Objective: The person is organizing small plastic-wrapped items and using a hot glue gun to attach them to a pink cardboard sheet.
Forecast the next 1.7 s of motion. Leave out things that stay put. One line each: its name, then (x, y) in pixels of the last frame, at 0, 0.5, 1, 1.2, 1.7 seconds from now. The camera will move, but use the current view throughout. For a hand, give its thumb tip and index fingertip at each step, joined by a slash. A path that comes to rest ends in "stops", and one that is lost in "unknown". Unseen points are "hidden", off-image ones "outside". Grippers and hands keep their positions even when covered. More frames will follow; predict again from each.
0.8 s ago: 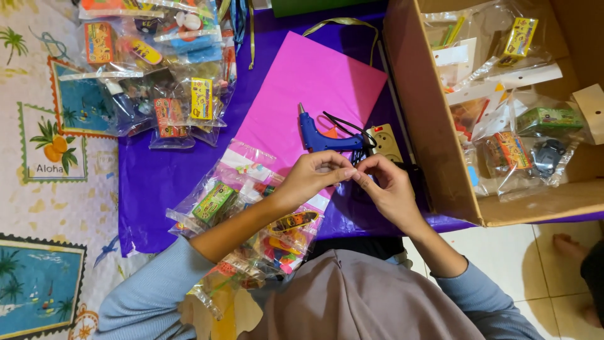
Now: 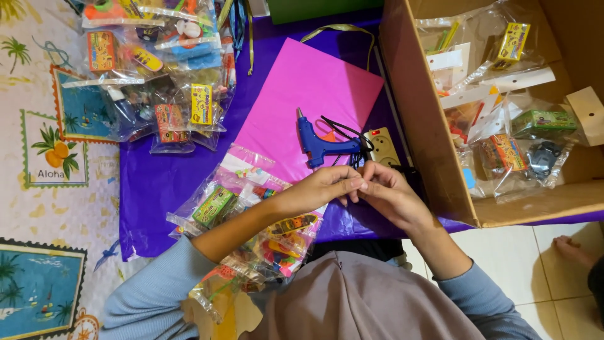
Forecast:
left hand: (360, 180)/(364, 187) (357, 192)/(355, 184) (369, 211)/(365, 205) (366, 213)/(358, 216) (363, 208)/(351, 203)
right hand: (355, 184)/(364, 188) (374, 169)/(367, 175) (374, 173)/(375, 197) (367, 177)/(371, 201) (368, 176)/(364, 188)

